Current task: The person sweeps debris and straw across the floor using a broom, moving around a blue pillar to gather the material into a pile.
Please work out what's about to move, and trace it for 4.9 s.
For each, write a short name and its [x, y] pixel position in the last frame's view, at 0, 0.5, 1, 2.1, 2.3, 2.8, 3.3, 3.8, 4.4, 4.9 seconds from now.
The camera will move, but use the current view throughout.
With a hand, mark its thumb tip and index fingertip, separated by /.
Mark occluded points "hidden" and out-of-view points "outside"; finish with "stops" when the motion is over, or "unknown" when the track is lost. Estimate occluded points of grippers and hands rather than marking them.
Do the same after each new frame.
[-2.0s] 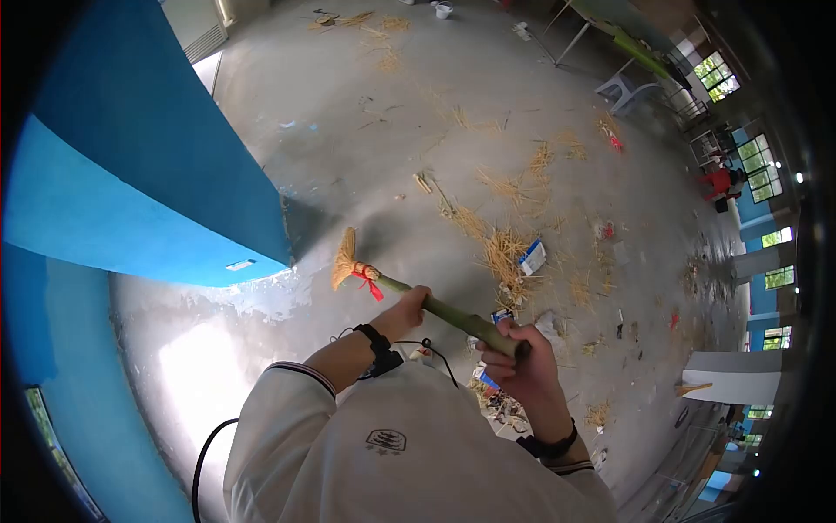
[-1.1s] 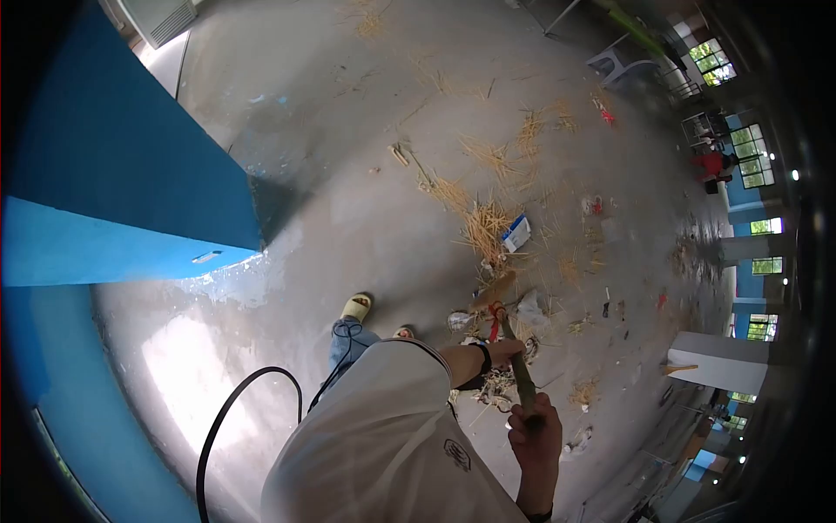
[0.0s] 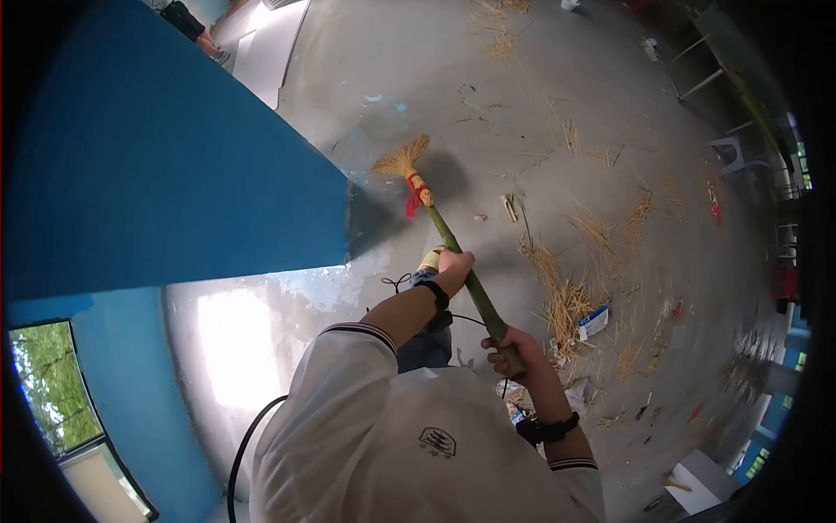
straw broom with green bamboo handle: [441, 229] [449, 176] [503, 241] [542, 250] [528, 244] [494, 249] [477, 233] [558, 287] [627, 366] [586, 191]
pile of loose straw: [566, 310] [566, 310] [566, 310] [566, 310] [566, 310] [566, 310] [566, 310] [566, 310] [651, 326] [574, 294]
left hand: [468, 258]/[461, 258] [473, 213]/[466, 218] [527, 281]/[507, 275] [544, 249]/[545, 259] [533, 244]/[535, 249] [519, 269]/[506, 268] [488, 258]/[482, 264] [569, 315]/[554, 318] [611, 380]/[607, 380] [582, 218]/[575, 220]
right hand: [505, 342]/[492, 328] [508, 244]/[501, 253] [567, 331]/[561, 336] unknown

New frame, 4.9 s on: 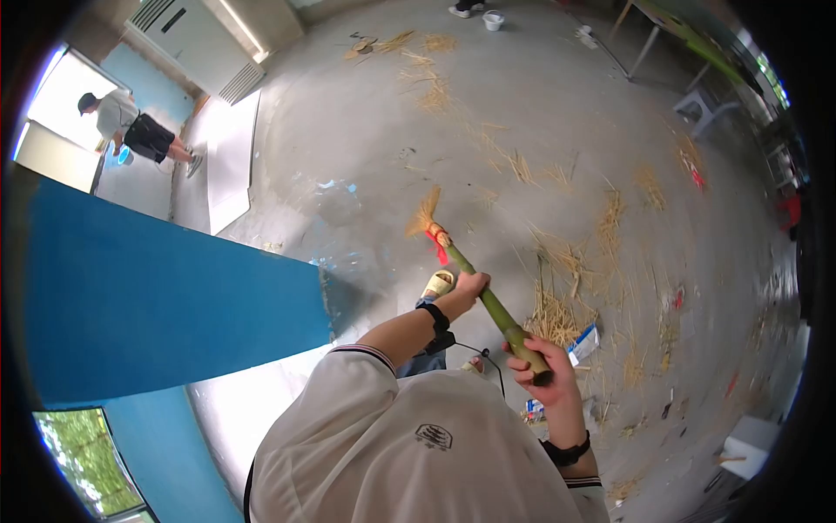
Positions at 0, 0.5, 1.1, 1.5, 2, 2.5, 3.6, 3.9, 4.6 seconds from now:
straw broom with green bamboo handle: [462, 264] [373, 157] [450, 222] [515, 343] [555, 397] [477, 225] [259, 155] [233, 164] [217, 140]
pile of loose straw: [553, 320] [553, 320] [553, 320] [553, 320] [577, 340] [536, 334] stops
left hand: [486, 279]/[482, 282] [398, 179]/[395, 184] [481, 257]/[466, 257] [523, 383]/[512, 387] [560, 425]/[548, 428] [520, 256]/[513, 266] [290, 154]/[295, 160] [257, 159]/[260, 162] [238, 137]/[243, 144]
right hand: [531, 342]/[518, 333] [405, 181]/[403, 182] [495, 282]/[489, 281] [533, 446]/[531, 434] [571, 502]/[567, 485] [548, 293]/[524, 283] [276, 100]/[277, 111] [240, 113]/[242, 122] [208, 93]/[212, 99]

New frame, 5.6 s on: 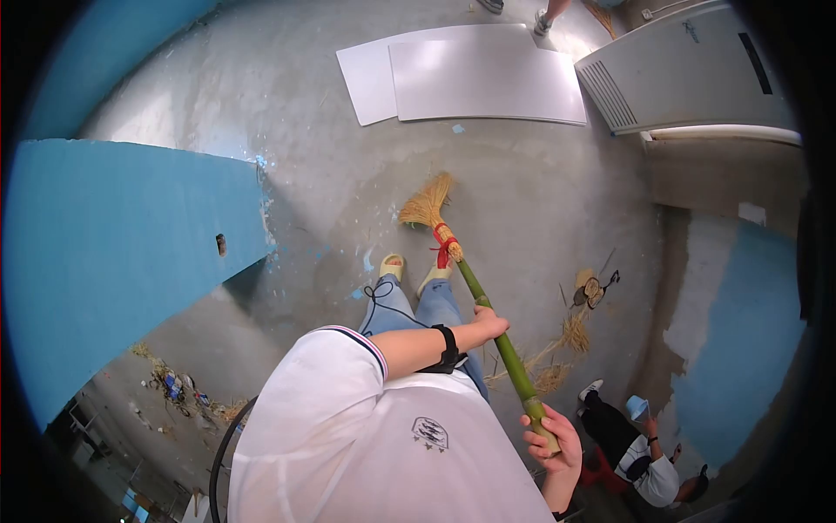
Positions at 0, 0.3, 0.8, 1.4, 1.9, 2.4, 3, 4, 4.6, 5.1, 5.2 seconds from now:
straw broom with green bamboo handle: [472, 282] [447, 288] [488, 337] [536, 440] [537, 429] [459, 364] [525, 378] [540, 353] [507, 445] [488, 469] [481, 458]
left hand: [504, 325]/[479, 313] [472, 307]/[447, 298] [499, 346]/[478, 333] [531, 438]/[525, 439] [529, 404]/[524, 404] [461, 343]/[457, 346] [536, 382]/[519, 370] [521, 359]/[511, 358] [490, 446]/[481, 441] [478, 451]/[470, 445] [469, 438]/[462, 435]
right hand: [547, 421]/[534, 405] [520, 420]/[506, 402] [524, 430]/[514, 424] [558, 505]/[551, 500] [568, 493]/[558, 482] [518, 445]/[510, 431] [556, 471]/[552, 455] [552, 443]/[551, 429] outside/[500, 516] outside outside/[475, 518]

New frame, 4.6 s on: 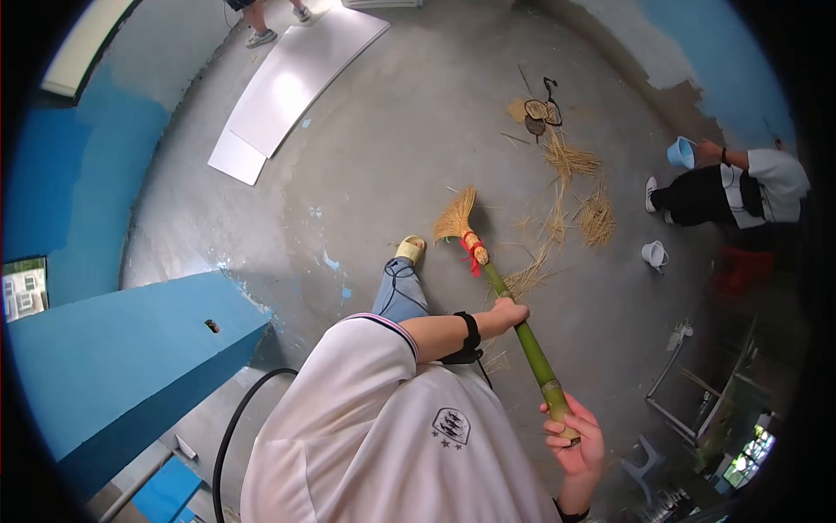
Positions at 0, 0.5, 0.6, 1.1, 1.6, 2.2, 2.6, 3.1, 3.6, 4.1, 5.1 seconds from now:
straw broom with green bamboo handle: [499, 285] [477, 328] [454, 319] [461, 322] [525, 406] [481, 296] [497, 253] [476, 338] [422, 440] [394, 510] [373, 515]
left hand: [517, 312]/[507, 316] [489, 325]/[479, 326] [467, 317]/[460, 321] [480, 338]/[462, 333] [524, 410]/[515, 410] [470, 292]/[464, 292] [483, 271]/[476, 268] [453, 355]/[443, 339] [407, 436]/[404, 421] [372, 500]/[367, 494] [377, 489]/[376, 487]
right hand: [568, 419]/[557, 391] [547, 465]/[535, 431] [533, 447]/[518, 418] [535, 420]/[525, 401] [549, 509]/[546, 491] [523, 409]/[517, 382] [493, 363]/[492, 344] [468, 453]/[460, 441] outside/[388, 517] outside outside

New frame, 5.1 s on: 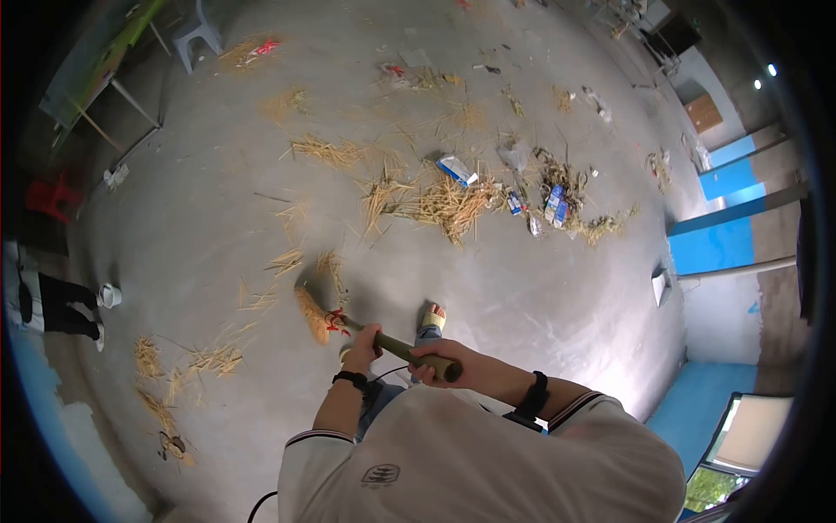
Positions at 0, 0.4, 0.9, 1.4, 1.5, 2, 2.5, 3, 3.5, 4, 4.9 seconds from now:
straw broom with green bamboo handle: [379, 339] [444, 268] [493, 180] [518, 144] [533, 143] [543, 182] [523, 264] [525, 279] [543, 201] [565, 170] [563, 278]
pile of loose straw: [451, 205] [451, 205] [483, 138] [506, 120] [526, 115] [461, 197] [461, 197] [461, 197] [461, 197] [497, 169] [494, 189]
left hand: [378, 326]/[376, 332] [445, 277]/[442, 283] [496, 198]/[492, 201] [514, 164]/[514, 169] [518, 158]/[519, 164] [510, 192]/[508, 196] [505, 264]/[504, 265] [516, 266]/[518, 270] [539, 204]/[540, 210] [559, 179]/[559, 181] [523, 279]/[525, 283]
right hand: [415, 351]/[412, 359] [506, 276]/[501, 287] [546, 183]/[541, 191] [573, 136]/[566, 144] [588, 126]/[579, 135] [601, 153]/[593, 164] [584, 236]/[577, 248] [584, 258]/[584, 260] [599, 179]/[600, 183] [618, 155]/[615, 161] [616, 244]/[610, 254]

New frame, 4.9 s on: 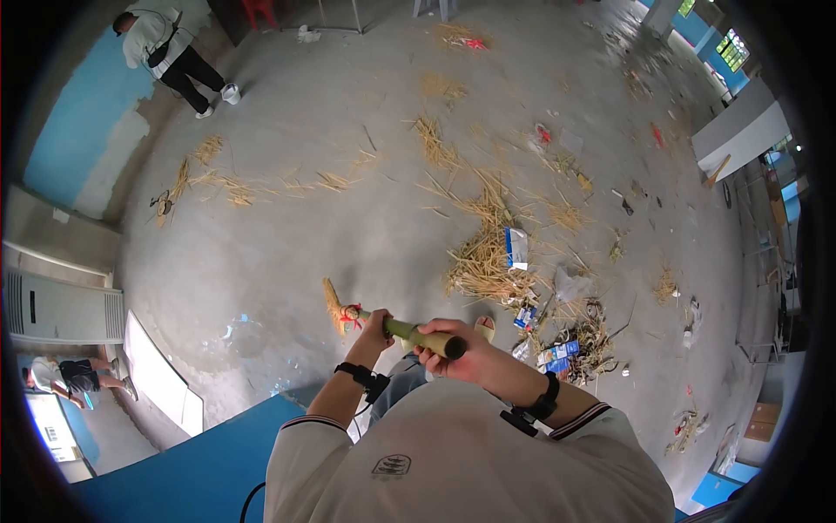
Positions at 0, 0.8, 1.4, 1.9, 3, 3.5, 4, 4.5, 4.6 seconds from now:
straw broom with green bamboo handle: [389, 326] [488, 289] [571, 250] [460, 171] [479, 128] [508, 124] [489, 84] [476, 85] [467, 81]
pile of loose straw: [483, 264] [483, 264] [524, 236] [503, 241] stops
left hand: [390, 311]/[388, 317] [497, 297]/[494, 301] [562, 261]/[559, 264] [462, 189]/[459, 193] [484, 130]/[485, 137] [502, 115]/[502, 121] [458, 62]/[458, 70] [438, 60]/[439, 67] [429, 53]/[431, 61]
right hand: [426, 328]/[417, 335] [556, 305]/[548, 308] [637, 272]/[625, 274] [523, 166]/[510, 174] [533, 139]/[515, 145] [497, 132]/[495, 136] [486, 108]/[486, 109] [463, 104]/[462, 105] [454, 102]/[452, 101]

